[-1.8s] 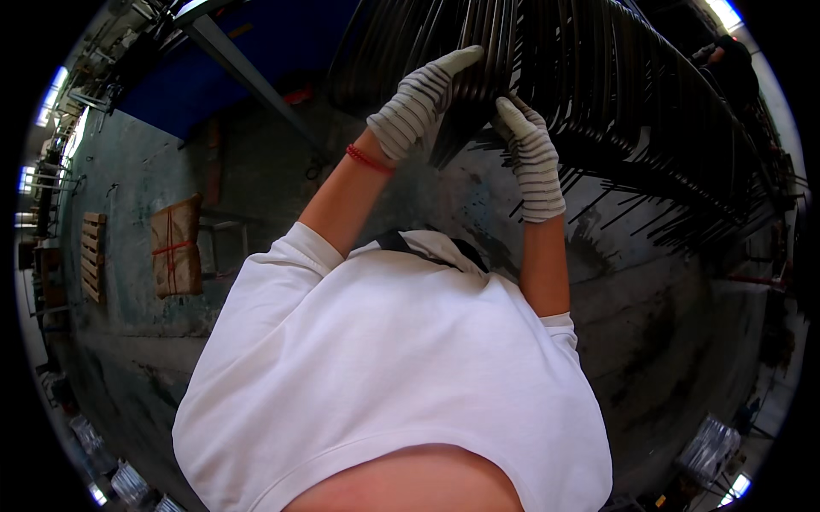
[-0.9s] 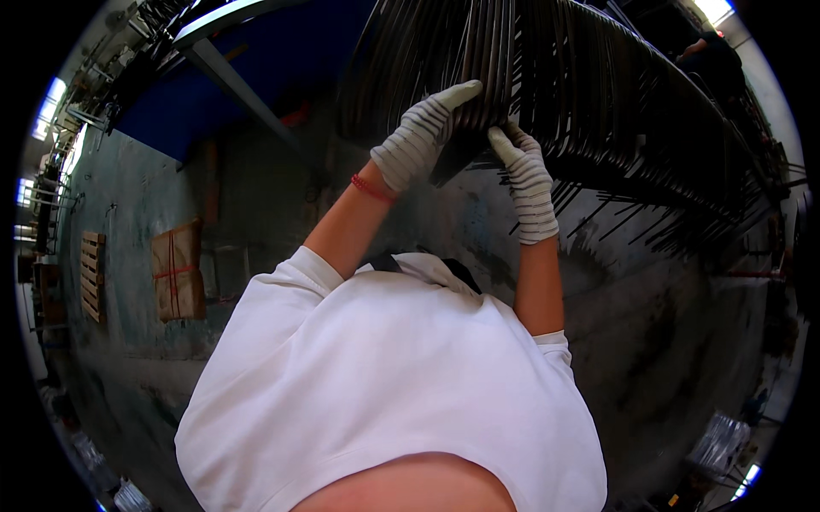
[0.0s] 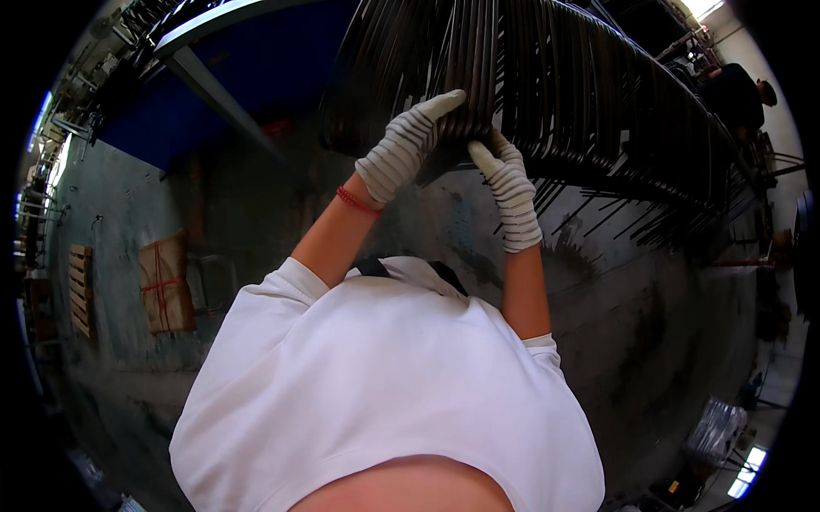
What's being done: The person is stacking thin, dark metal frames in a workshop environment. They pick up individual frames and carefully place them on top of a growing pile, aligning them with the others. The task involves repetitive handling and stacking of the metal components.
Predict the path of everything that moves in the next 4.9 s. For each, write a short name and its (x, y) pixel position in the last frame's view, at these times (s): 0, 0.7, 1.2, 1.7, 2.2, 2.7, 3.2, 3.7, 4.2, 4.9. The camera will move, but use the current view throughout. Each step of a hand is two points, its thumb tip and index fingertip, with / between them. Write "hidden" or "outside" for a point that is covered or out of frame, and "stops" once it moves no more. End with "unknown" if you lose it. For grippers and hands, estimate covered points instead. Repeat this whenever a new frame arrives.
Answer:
bunch of dark bent metal frames: (471, 67) (472, 89) (473, 83) (450, 77) (462, 95) (462, 95) (462, 95) hidden hidden hidden
bunch of dark bent metal frames: (523, 74) (523, 74) (523, 74) (523, 74) (529, 93) (528, 99) (517, 97) (509, 96) stops
left hand: (450, 94)/(471, 100) (455, 100)/(475, 98) (453, 98)/(471, 91) (504, 142)/(493, 96) (514, 127)/(506, 119) (499, 108)/(512, 113) (489, 89)/(509, 91) (473, 88)/(497, 92) (486, 100)/(498, 94) (472, 94)/(489, 89)
right hand: (468, 142)/(466, 121) (474, 148)/(475, 126) (471, 146)/(474, 123) (460, 168)/(464, 155) (493, 189)/(489, 174) (526, 181)/(528, 159) (512, 162)/(510, 139) (502, 150)/(498, 129) (505, 153)/(504, 139) (495, 159)/(495, 136)

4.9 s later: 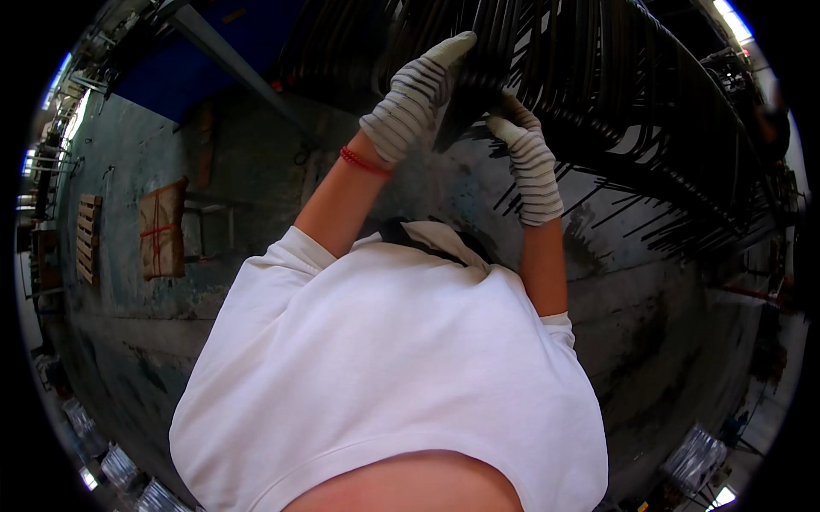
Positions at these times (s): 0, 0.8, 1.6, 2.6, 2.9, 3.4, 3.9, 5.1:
bunch of dark bent metal frames: (489, 38) (495, 33) (494, 38) (454, 26) (454, 26) (454, 26) (454, 26) hidden
bunch of dark bent metal frames: hidden hidden hidden hidden (543, 43) (544, 35) (520, 27) (524, 23)
left hand: (451, 41)/(474, 38) (478, 68)/(468, 55) (478, 68)/(466, 55) (512, 85)/(511, 41) (540, 79)/(518, 62) (536, 101)/(506, 54) (516, 91)/(504, 74) (526, 73)/(519, 79)
right hand: (483, 117)/(486, 93) (474, 105)/(474, 93) (474, 102)/(478, 93) (451, 133)/(459, 107) (444, 138)/(451, 115) (528, 141)/(528, 124) (496, 121)/(498, 106) (512, 96)/(500, 85)

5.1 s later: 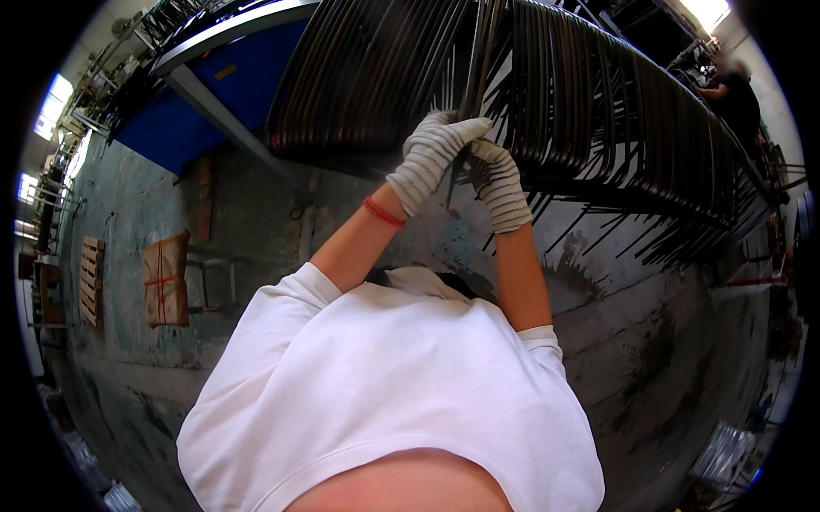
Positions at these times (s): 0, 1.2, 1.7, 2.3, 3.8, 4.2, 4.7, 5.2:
bunch of dark bent metal frames: (479, 70) (481, 70) (480, 64) (476, 66) (480, 98) (479, 96) (480, 98) (485, 102)
left hand: (485, 119)/(481, 124) (471, 104)/(475, 106) (473, 126)/(459, 104) (454, 114)/(456, 108) (477, 116)/(482, 118) (467, 116)/(478, 116) (462, 114)/(473, 106) (467, 104)/(480, 97)
right hand: (476, 142)/(464, 132) (476, 143)/(479, 130) (465, 137)/(465, 128) (457, 129)/(454, 121) (476, 145)/(466, 123) (478, 145)/(473, 126) (480, 148)/(476, 129) (483, 148)/(480, 125)

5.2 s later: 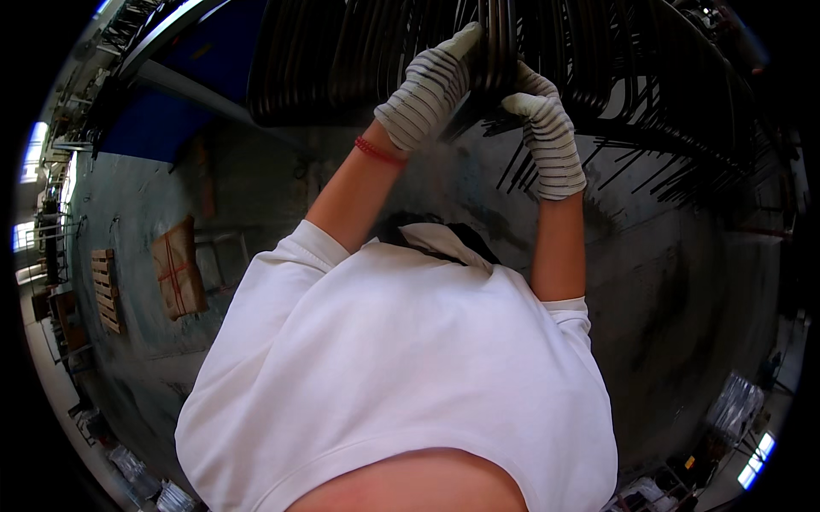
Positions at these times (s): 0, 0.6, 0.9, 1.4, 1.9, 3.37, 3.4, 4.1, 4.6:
bunch of dark bent metal frames: (495, 41) (496, 54) (500, 46) (490, 35) (450, 12) (439, 46) (439, 46) hidden hidden
bunch of dark bent metal frames: hidden hidden hidden (549, 31) (549, 31) (537, 47) (539, 46) (526, 32) (524, 30)
left hand: (474, 44)/(486, 35) (472, 43)/(493, 35) (471, 62)/(483, 39) (449, 50)/(465, 40) (509, 38)/(503, 24) (489, 60)/(507, 45) (492, 59)/(510, 42) (507, 38)/(521, 43) (509, 43)/(516, 64)
right hand: (495, 91)/(490, 65) (502, 93)/(499, 62) (504, 88)/(499, 64) (500, 107)/(482, 70) (475, 127)/(454, 67) (552, 137)/(544, 111) (552, 137)/(544, 111) (547, 135)/(538, 104) (547, 135)/(537, 103)

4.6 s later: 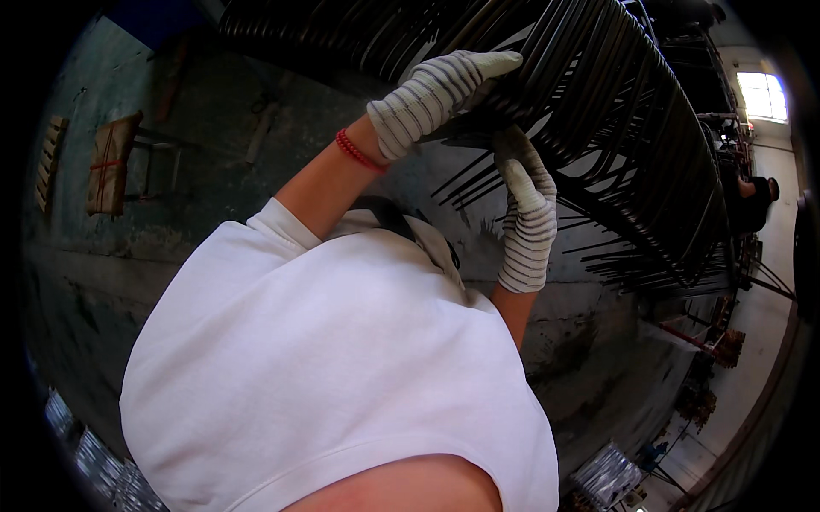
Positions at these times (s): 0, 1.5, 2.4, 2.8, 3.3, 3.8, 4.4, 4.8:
bunch of dark bent metal frames: (536, 54) (483, 49) (466, 58) hidden hidden hidden hidden hidden
bunch of dark bent metal frames: hidden (586, 84) (574, 97) (566, 96) (558, 87) stops
left hand: (512, 58)/(508, 82) (546, 120)/(551, 107) (532, 101)/(548, 107) (529, 89)/(547, 89) (523, 66)/(546, 76) (503, 75)/(541, 78) (506, 72)/(542, 78) unknown
right hand: (505, 163)/(511, 130) (461, 141)/(462, 118) (539, 183)/(546, 161) (529, 177)/(541, 152) (531, 155)/(541, 125) stops

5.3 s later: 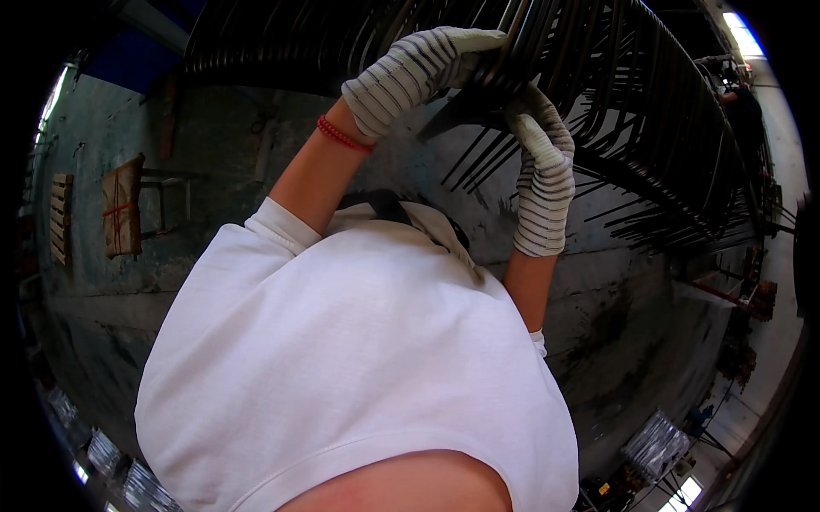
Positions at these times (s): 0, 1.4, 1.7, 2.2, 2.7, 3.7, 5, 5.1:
bunch of dark bent metal frames: (519, 41) (445, 26) (427, 23) (427, 23) hidden hidden hidden hidden
bunch of dark bent metal frames: hidden (563, 59) (564, 60) (555, 69) (550, 67) (548, 87) (539, 70) (534, 67)
left hand: (462, 41)/(501, 37) (536, 67)/(530, 48) (538, 66)/(551, 68) (551, 76)/(558, 82) (539, 69)/(548, 79) (535, 67)/(550, 76) (548, 75)/(551, 65) (543, 67)/(544, 63)
right hand: (514, 116)/(521, 84) (472, 103)/(455, 86) (470, 134)/(464, 113) (538, 152)/(551, 129) (525, 147)/(541, 121) (544, 126)/(546, 99) (517, 105)/(531, 88) (515, 102)/(530, 90)

